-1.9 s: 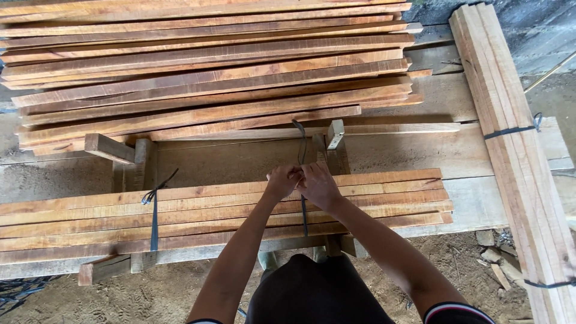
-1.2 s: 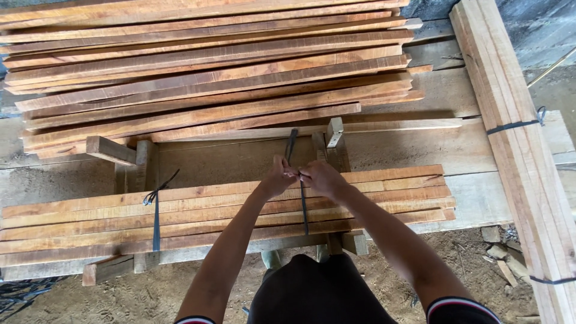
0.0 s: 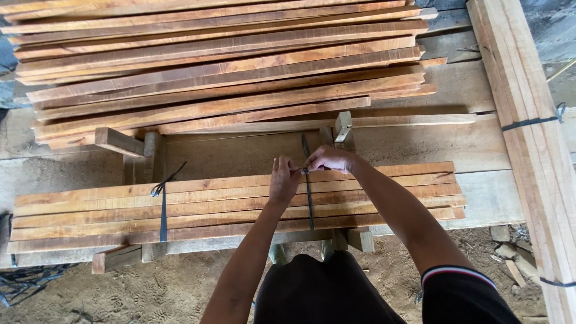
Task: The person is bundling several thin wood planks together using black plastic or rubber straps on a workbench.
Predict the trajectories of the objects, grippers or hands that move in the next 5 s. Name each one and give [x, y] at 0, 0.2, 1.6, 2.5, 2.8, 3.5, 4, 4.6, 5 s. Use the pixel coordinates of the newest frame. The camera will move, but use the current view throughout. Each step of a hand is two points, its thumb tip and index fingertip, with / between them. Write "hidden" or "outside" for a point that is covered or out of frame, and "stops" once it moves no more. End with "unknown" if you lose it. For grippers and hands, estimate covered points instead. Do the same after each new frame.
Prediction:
black tying strap: [306, 173] [307, 174] [307, 173] [306, 175] [306, 175] [305, 172] [308, 183] [316, 194] [318, 218]
left hand: [303, 172]/[292, 167] [304, 174]/[303, 167] [306, 177]/[295, 180] [304, 175]/[302, 182] [302, 179]/[302, 185] [302, 173]/[305, 183] [302, 188]/[300, 187] [257, 174]/[253, 177] [250, 183]/[241, 174]
right hand: [310, 171]/[308, 172] [308, 171]/[308, 172] [313, 161]/[319, 157] [305, 151]/[304, 158] [299, 146]/[303, 153] [304, 147]/[306, 152] [319, 144]/[320, 142] [303, 149]/[313, 159] [302, 171]/[312, 158]

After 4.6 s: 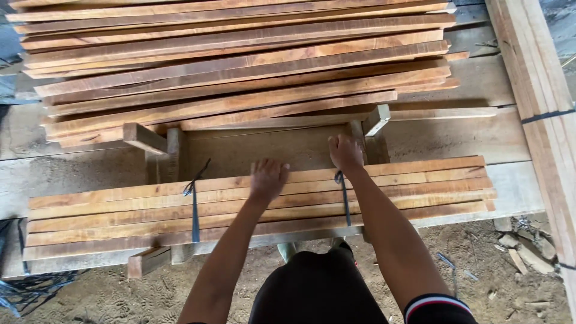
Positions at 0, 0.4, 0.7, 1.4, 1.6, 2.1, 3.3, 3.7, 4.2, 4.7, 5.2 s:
bundle of thin wood planks: [265, 203] [269, 208] [273, 213] [274, 208] [276, 208] [274, 198] [277, 165] [275, 163] [270, 167] stops
black tying strap: [343, 184] [349, 208] [353, 222] [348, 181] [349, 183] [350, 173] hidden [362, 155] stops
left hand: [287, 165]/[281, 169] [279, 175]/[267, 166] [271, 200]/[261, 179] [245, 225]/[251, 204] [237, 230]/[255, 207] [241, 217]/[254, 184] [236, 172]/[230, 148] [248, 166]/[248, 139] [249, 165]/[247, 140] [256, 173]/[244, 148] [260, 171]/[249, 145]
right hand: [329, 139]/[338, 149] [334, 161]/[342, 148] [339, 182]/[351, 160] [354, 223]/[349, 194] [357, 221]/[348, 193] [359, 211]/[346, 181] [330, 166]/[341, 134] [309, 166]/[306, 135] [291, 168]/[309, 141] [289, 165]/[310, 147] [292, 166]/[310, 147]

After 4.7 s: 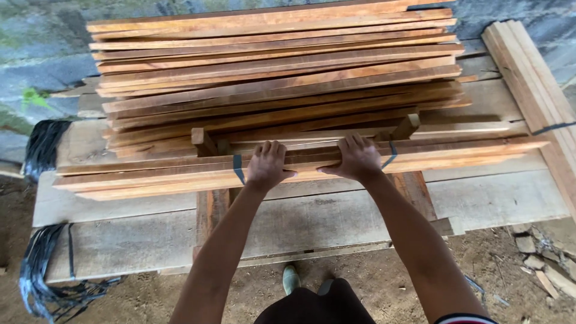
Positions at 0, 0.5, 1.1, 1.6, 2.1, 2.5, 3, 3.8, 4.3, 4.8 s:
bundle of thin wood planks: [306, 164] [306, 168] [320, 166] [321, 165] [329, 164] [325, 165] [323, 165] [329, 166] [325, 167] [314, 167]
left hand: [289, 177]/[281, 151] [293, 175]/[285, 150] [318, 177]/[314, 151] [315, 176]/[316, 149] [390, 168]/[387, 143] [396, 167]/[387, 144] [396, 170]/[402, 141] [399, 168]/[404, 143] [402, 167]/[409, 142] [306, 174]/[304, 146]
right hand: [322, 166]/[343, 149] [325, 167]/[344, 148] [375, 169]/[378, 143] [441, 165]/[457, 141] [438, 160]/[458, 141] [473, 162]/[472, 139] [474, 161]/[474, 141] [425, 168]/[436, 139] [426, 164]/[437, 141] [425, 167]/[436, 135]

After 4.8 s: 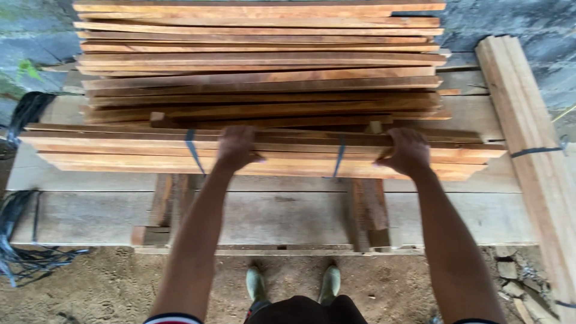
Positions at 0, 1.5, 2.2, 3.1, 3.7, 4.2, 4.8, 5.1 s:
bundle of thin wood planks: [265, 153] [257, 159] [238, 156] [185, 158] [177, 155] [201, 154] [192, 151] [195, 151]
black tying strap: [340, 156] [334, 159] [294, 157] [210, 159] [198, 156] [225, 153] [215, 150] [217, 150]
left hand: [258, 160]/[255, 131] [236, 170]/[230, 140] [122, 163]/[112, 133] [84, 163]/[72, 138] [13, 147]/[38, 142] [53, 142]/[67, 149] [41, 139]/[55, 140] [33, 147]/[64, 147]
right hand: [377, 164]/[389, 133] [266, 168]/[279, 144] [172, 165]/[184, 139] [133, 164]/[137, 143] [55, 164]/[89, 144] [55, 161]/[93, 144] [63, 159]/[95, 139] [66, 159]/[99, 139]

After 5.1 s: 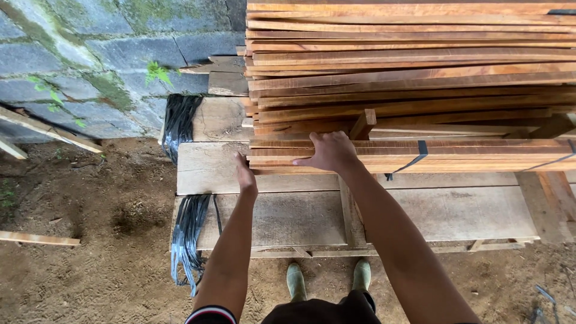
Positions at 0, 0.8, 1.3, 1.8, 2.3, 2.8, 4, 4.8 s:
bundle of thin wood planks: [481, 156] [477, 156] [478, 155] [488, 155] [494, 162] [487, 158] [480, 159] [476, 156]
black tying strap: [565, 155] [560, 155] [556, 159] outside outside outside outside hidden
left hand: [235, 153]/[244, 152] [250, 166]/[248, 155] [248, 167]/[247, 158] [272, 140]/[265, 129] [372, 158]/[358, 142] [420, 169]/[419, 143] [430, 167]/[427, 144] [432, 166]/[435, 143]
right hand: [297, 165]/[317, 144] [303, 166]/[313, 144] [302, 164]/[314, 142] [316, 165]/[314, 139] [427, 170]/[429, 148] [447, 168]/[449, 143] [445, 168]/[445, 141] [527, 163]/[543, 142]

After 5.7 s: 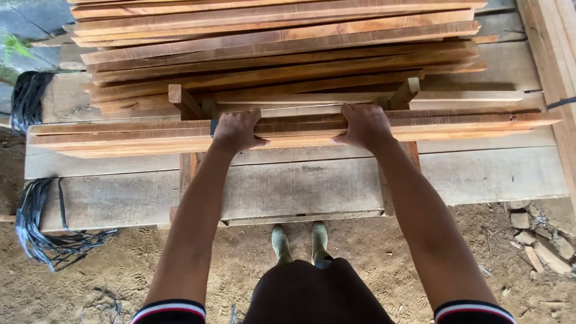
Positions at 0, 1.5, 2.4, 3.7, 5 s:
bundle of thin wood planks: [295, 132] [292, 148] [291, 141] [292, 143] [294, 145]
black tying strap: hidden [371, 168] [365, 143] [366, 185] [367, 128]
left hand: [265, 145]/[254, 123] [263, 151]/[257, 119] [293, 129]/[290, 111] [262, 146]/[257, 124] [246, 169]/[261, 134]
right hand: [337, 142]/[348, 117] [336, 149]/[339, 118] [295, 133]/[300, 113] [337, 141]/[347, 119] [355, 162]/[343, 131]

